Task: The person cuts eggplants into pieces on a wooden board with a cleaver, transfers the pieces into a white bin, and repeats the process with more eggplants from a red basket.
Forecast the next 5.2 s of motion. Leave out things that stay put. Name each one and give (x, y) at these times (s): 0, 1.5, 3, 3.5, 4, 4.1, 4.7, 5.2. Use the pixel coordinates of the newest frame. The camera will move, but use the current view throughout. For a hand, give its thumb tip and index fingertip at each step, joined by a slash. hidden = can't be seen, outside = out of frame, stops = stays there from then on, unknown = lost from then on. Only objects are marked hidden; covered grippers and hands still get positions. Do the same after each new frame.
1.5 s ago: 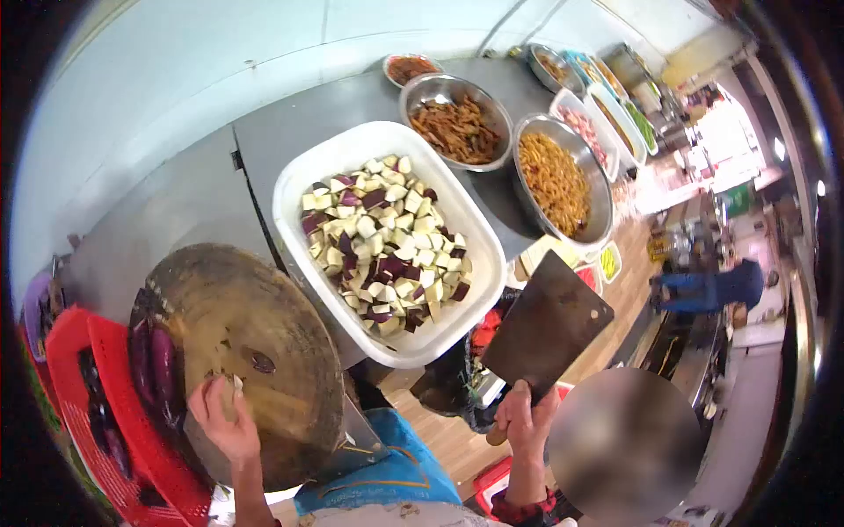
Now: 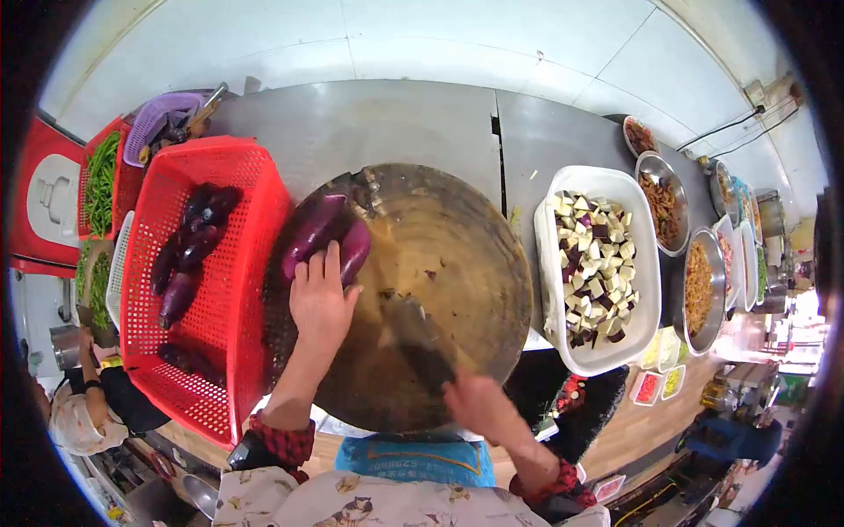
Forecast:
steel cleaver: (422, 343) (459, 315) (562, 313) (603, 376) (654, 400) (603, 386) (460, 363) (426, 329)
thick dark purple eggplant: (352, 250) (375, 335) (396, 345) (396, 345) (396, 345) (412, 340) (423, 334) (408, 323)
curved purple eggplant: (311, 233) (325, 302) stops
eggplant stem ends: hidden hidden (442, 284) (450, 306) hidden hidden hidden hidden
left hand: (354, 289)/(333, 245) (357, 358)/(356, 310) (437, 293)/(442, 264) (462, 334)/(465, 300) (486, 396)/(495, 366) (419, 374)/(425, 345) (423, 339)/(404, 347) (416, 346)/(402, 351)
right hand: (443, 391)/(456, 385) (461, 370)/(476, 364) (540, 368)/(544, 356) (577, 421)/(587, 412) (619, 440)/(622, 434) (584, 432)/(585, 425) (472, 416)/(484, 406) (437, 385)/(452, 378)

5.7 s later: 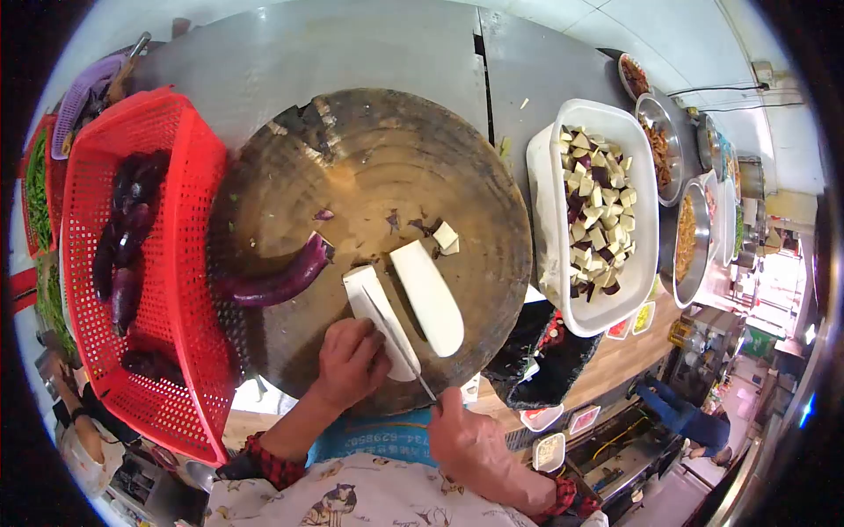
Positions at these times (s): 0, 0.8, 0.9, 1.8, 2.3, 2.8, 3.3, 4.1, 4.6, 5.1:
steel cleaver: (393, 340) (405, 313) (405, 321) (383, 346) (425, 305) (447, 313) (450, 284) (466, 302) (538, 317) (503, 294)
thick dark purple eggplant: (385, 320) (387, 329) (388, 331) (393, 319) (381, 312) (402, 286) (407, 289) (404, 301) (446, 300) (425, 294)
left hand: (379, 353)/(382, 336) (378, 345)/(378, 336) (377, 346)/(377, 336) (377, 350)/(375, 336) (363, 350)/(366, 343) (428, 329)/(440, 309) (417, 329)/(424, 315) (386, 341)/(412, 323) (413, 324)/(469, 288) (417, 323)/(402, 263)
right hand: (428, 414)/(445, 407) (424, 376)/(442, 371) (425, 387)/(443, 382) (403, 411)/(421, 406) (445, 387)/(461, 379) (466, 385)/(482, 380) (465, 369)/(484, 362) (484, 374)/(500, 369) (529, 379)/(533, 369) (513, 363)/(525, 354)

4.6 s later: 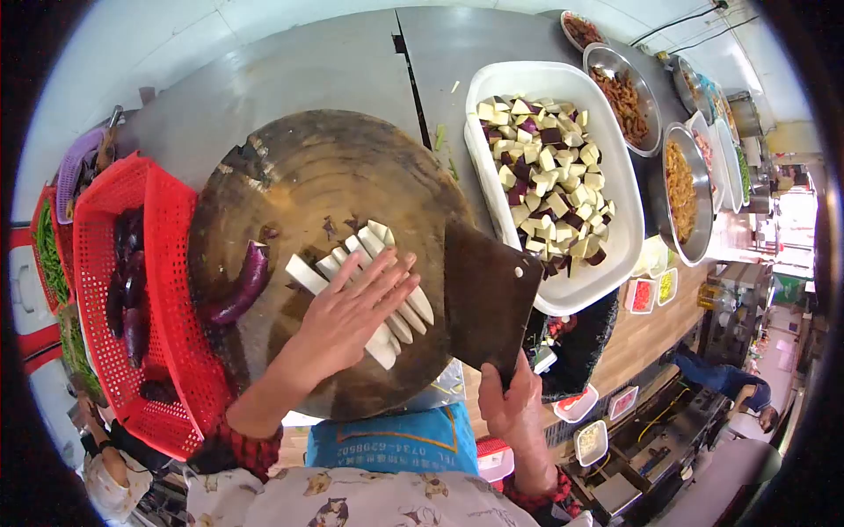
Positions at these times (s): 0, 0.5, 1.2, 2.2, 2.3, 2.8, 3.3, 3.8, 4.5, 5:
steel cleaver: (488, 300) (441, 280) (418, 291) (358, 268) (360, 267) (355, 268) (348, 274) (332, 282) (322, 340) (318, 320)
thick dark purple eggplant: (367, 292) (357, 291) (330, 296) (327, 277) (326, 278) (317, 286) (310, 295) (301, 302) (286, 315) (318, 286)
left hand: (356, 322)/(402, 279) (368, 322)/(338, 265) (336, 358)/(295, 286) (316, 313)/(310, 291) (314, 311)/(310, 292) (312, 310)/(305, 294) (307, 312)/(299, 297) (295, 318)/(287, 303) (276, 324)/(269, 312) (259, 339)/(256, 330)
right hand: (485, 369)/(493, 358) (463, 353)/(476, 342) (434, 363)/(448, 353) (388, 335)/(402, 327) (388, 328)/(403, 318) (378, 343)/(395, 336) (368, 350)/(384, 343) (351, 352)/(368, 348) (340, 395)/(357, 391) (344, 386)/(360, 382)

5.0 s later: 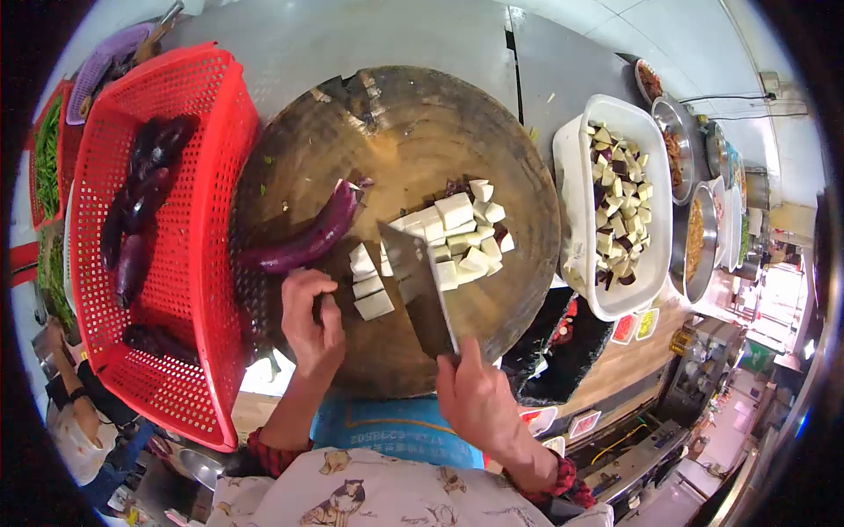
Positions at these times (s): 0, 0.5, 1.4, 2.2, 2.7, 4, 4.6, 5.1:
steel cleaver: (417, 287) (378, 305) (478, 285) (645, 278) (637, 257) (499, 254) (699, 241) (675, 267)
thick dark purple eggplant: (425, 253) (425, 253) (465, 224) (676, 208) hidden hidden hidden hidden
small bunch of eggplant cubes: hidden hidden hidden (559, 180) (521, 185) (509, 243) hidden hidden
left hand: (327, 299)/(332, 287) (365, 311)/(363, 301) (496, 284)/(451, 206) (684, 241)/(678, 197) (497, 197)/(495, 160) (528, 262)/(520, 218) (556, 148)/(557, 137) (554, 145)/(540, 133)
right hand: (436, 362)/(455, 358) (415, 370)/(433, 366) (482, 323)/(480, 323) (635, 307)/(630, 296) (633, 317)/(637, 311) (497, 318)/(498, 332) (673, 277)/(677, 272) (656, 308)/(657, 301)

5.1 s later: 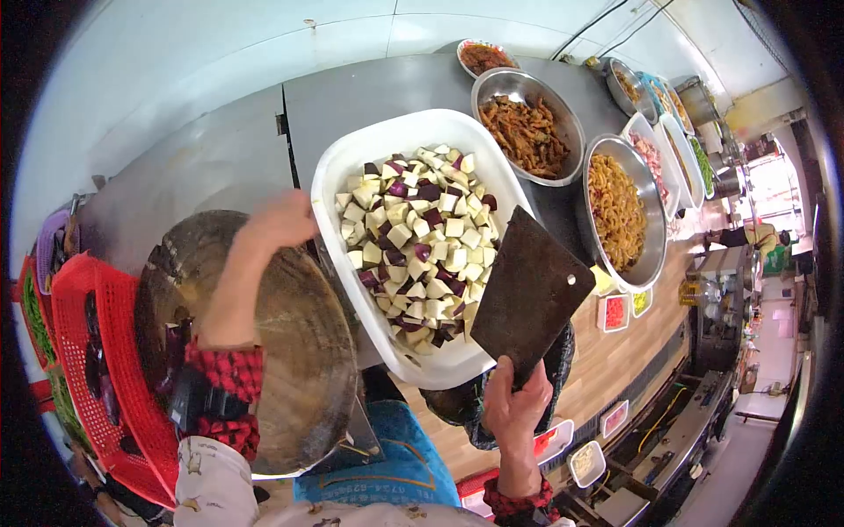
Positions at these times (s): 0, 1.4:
steel cleaver: (530, 292) (519, 334)
left hand: (317, 222)/(307, 214) (365, 392)/(385, 362)
right hand: (504, 361)/(509, 348) (488, 401)/(488, 397)

